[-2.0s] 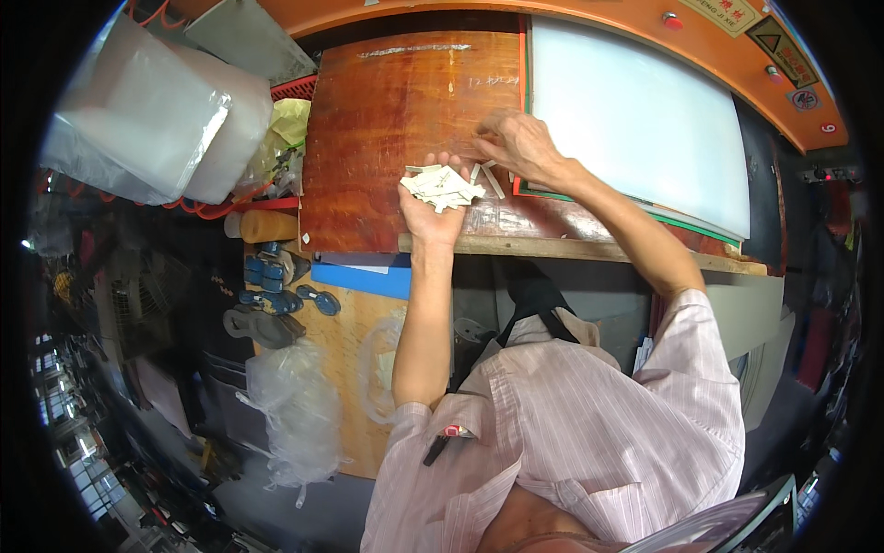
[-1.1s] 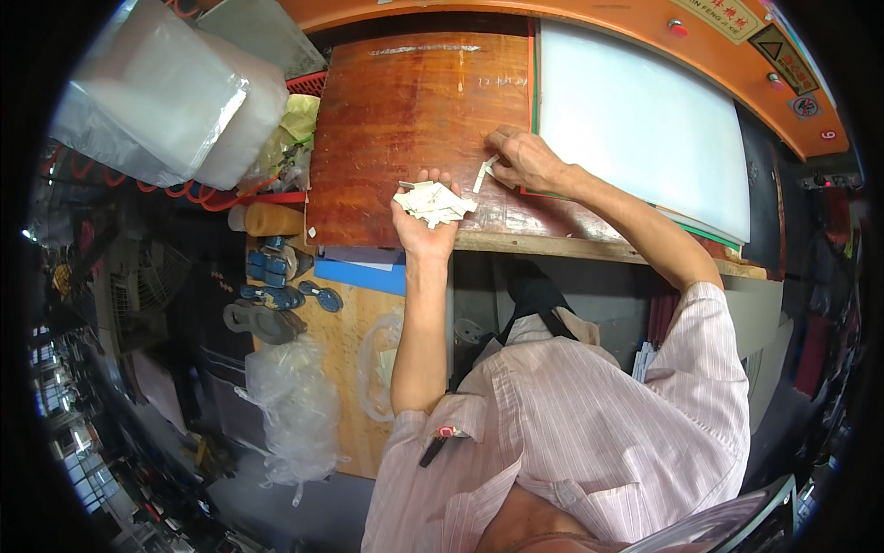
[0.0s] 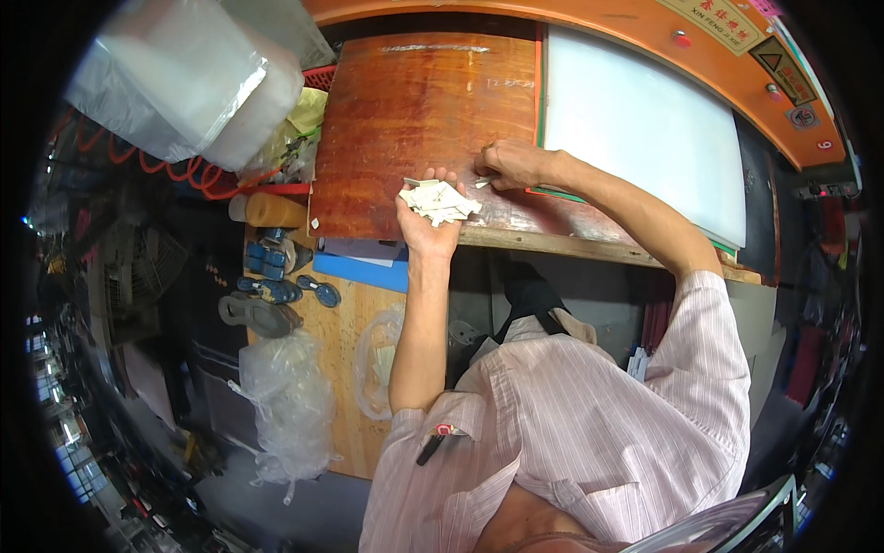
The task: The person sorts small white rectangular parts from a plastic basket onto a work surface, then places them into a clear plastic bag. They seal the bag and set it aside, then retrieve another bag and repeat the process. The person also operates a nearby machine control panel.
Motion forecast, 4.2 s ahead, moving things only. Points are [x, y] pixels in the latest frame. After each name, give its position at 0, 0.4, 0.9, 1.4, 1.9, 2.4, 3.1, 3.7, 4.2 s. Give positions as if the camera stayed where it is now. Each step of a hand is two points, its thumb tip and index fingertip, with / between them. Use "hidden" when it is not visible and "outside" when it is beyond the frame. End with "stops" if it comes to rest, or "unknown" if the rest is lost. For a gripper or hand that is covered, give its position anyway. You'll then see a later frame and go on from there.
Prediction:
bunch of small white strips: [439, 202] [445, 197] [451, 190] [440, 199] [371, 309] [399, 360] [388, 371] [368, 406] [382, 434]
small white strip: [482, 182] [483, 160] hidden hidden hidden hidden hidden hidden hidden
small white strip: [519, 186] [519, 186] [513, 188] [468, 168] hidden hidden hidden hidden hidden
clear plastic bag: [377, 364] [377, 364] [377, 364] [377, 364] [377, 364] [385, 368] [386, 381] [363, 426] [366, 456]
left hand: [404, 188]/[429, 170] [408, 183]/[437, 164] [415, 175]/[440, 157] [405, 187]/[426, 167] [339, 307]/[347, 287] [377, 363]/[369, 357] [377, 414]/[376, 410] [347, 448]/[348, 441] [351, 427]/[333, 405]
right hand: [498, 184]/[489, 173] [491, 170]/[496, 164] [511, 176]/[511, 168] [482, 179]/[483, 177] [443, 284]/[443, 281] [416, 320]/[426, 305] [398, 336]/[406, 336] [364, 330]/[379, 344] [368, 412]/[356, 420]

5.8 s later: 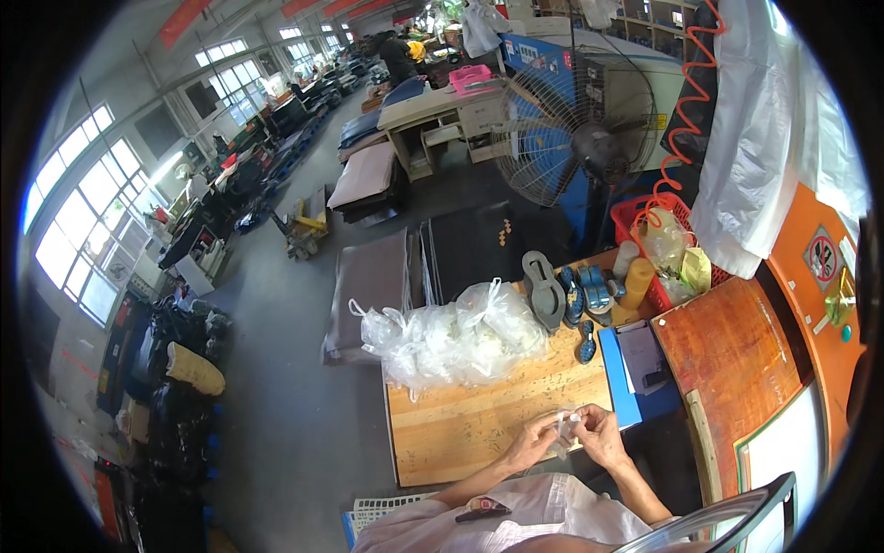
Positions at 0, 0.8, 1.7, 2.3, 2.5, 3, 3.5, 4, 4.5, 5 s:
clear plastic bag: [564, 434] [561, 424] [577, 425] [568, 418] [564, 419] [545, 405] [504, 319] [514, 319] stops
blue sole-shaped cutting die: [586, 343] [586, 343] [586, 343] [586, 343] [586, 343] [586, 343] [586, 343] [586, 343] [583, 337] [619, 500]
left hand: [553, 431]/[566, 415] [536, 425]/[542, 430] [561, 417]/[566, 407] [535, 431]/[541, 435] [531, 449]/[530, 439] [535, 407]/[535, 409] [491, 319]/[484, 316] [494, 386]/[488, 374] [460, 501]/[459, 506] [524, 433]/[527, 434]
right hand: [578, 421]/[575, 421] [591, 399]/[591, 402] [568, 427]/[564, 426] [584, 410]/[583, 418] [587, 412]/[582, 417] [572, 438]/[572, 432] [584, 458]/[582, 457] [594, 445]/[594, 451] [568, 359]/[584, 352] [601, 503]/[603, 506]

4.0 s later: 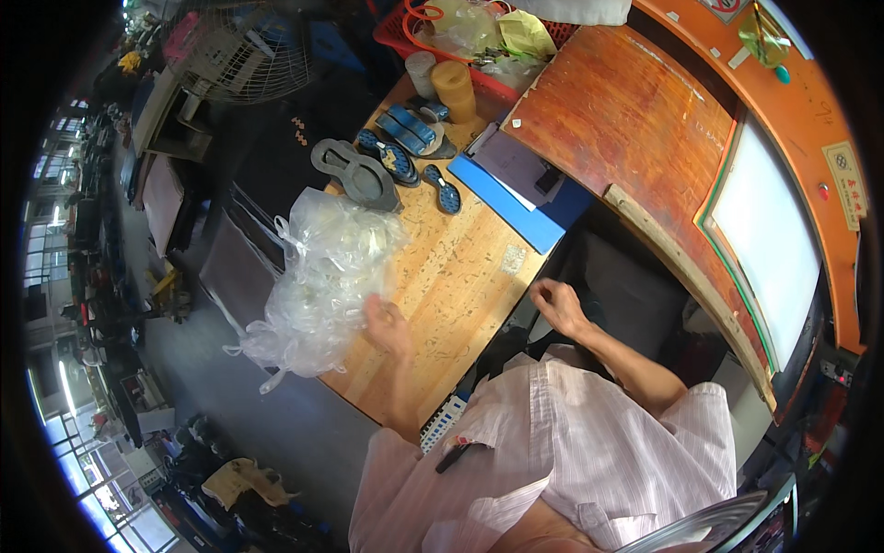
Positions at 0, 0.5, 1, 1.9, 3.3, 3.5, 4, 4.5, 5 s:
blue sole-shaped cutting die: [443, 191] [437, 184] [596, 330] [784, 360] [798, 218] stops
small dark rectangular cutting die: hidden hidden hidden [819, 345] [809, 312] [810, 303] [805, 279] [576, 245] [508, 179]
left hand: [390, 303]/[376, 296] [463, 404]/[466, 407] [458, 310]/[462, 306] [691, 261]/[694, 248] [713, 255]/[714, 253] [719, 244]/[719, 243] [750, 253]/[742, 238] [561, 239]/[547, 238] [498, 178]/[491, 174]
right hand: [532, 293]/[536, 295] [440, 213]/[451, 194] [582, 338]/[587, 331] [773, 357]/[772, 352] [792, 317]/[803, 307] [797, 300]/[808, 294] [778, 291]/[790, 265] [748, 248]/[756, 231] [756, 254]/[759, 248]

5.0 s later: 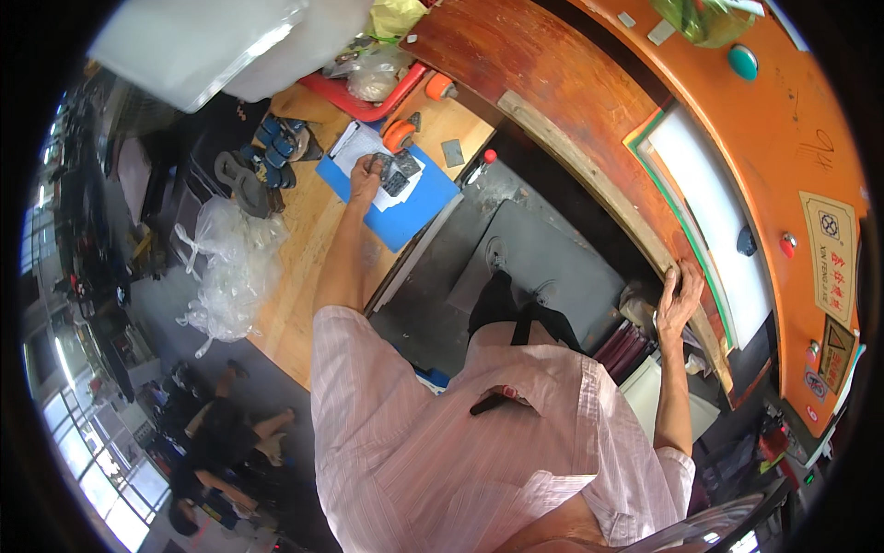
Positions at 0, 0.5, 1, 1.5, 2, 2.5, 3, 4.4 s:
sliding wooden press table with white cutting board: [663, 152] [663, 152] [663, 152] [663, 152] [663, 152] [706, 217] [719, 249] [800, 403]
left hand: [379, 159]/[377, 154] [389, 151]/[375, 140] [403, 133]/[385, 127] [383, 171]/[365, 166] [388, 181]/[376, 172] [640, 252]/[649, 238] [671, 239]/[667, 233] [738, 285]/[734, 274]
right hand: [671, 271]/[681, 263] [667, 275]/[677, 265] [664, 278]/[676, 268] [665, 274]/[676, 265] [663, 270]/[674, 263] [644, 284]/[659, 275] [625, 354]/[622, 349] [740, 405]/[739, 401]

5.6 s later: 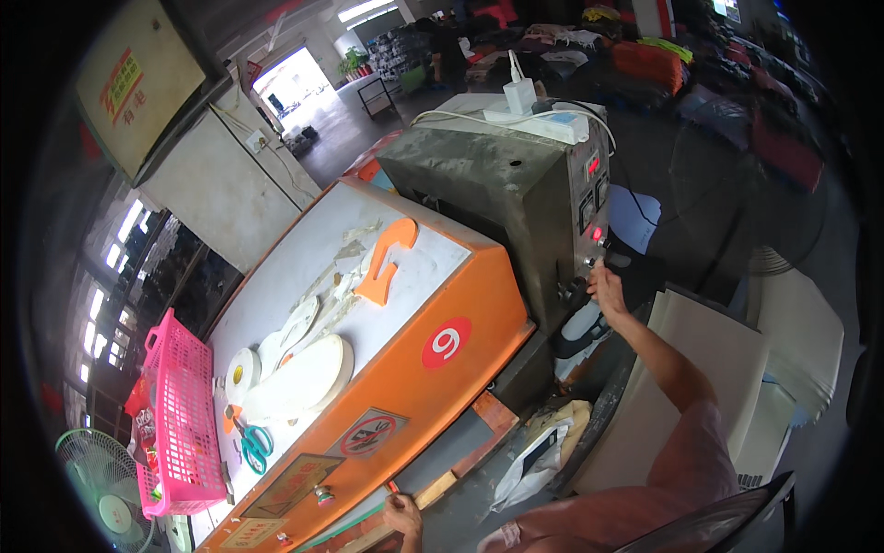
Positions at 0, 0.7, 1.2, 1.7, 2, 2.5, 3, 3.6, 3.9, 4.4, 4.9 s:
right hand: [597, 261]/[589, 275] [573, 269]/[575, 269] [568, 273]/[573, 270] [567, 277]/[573, 275] [573, 267]/[576, 267] [571, 267]/[576, 264] [564, 282]/[572, 271] [562, 328]/[565, 312] [570, 303]/[578, 282] [571, 290]/[576, 284] [581, 281]/[577, 298]

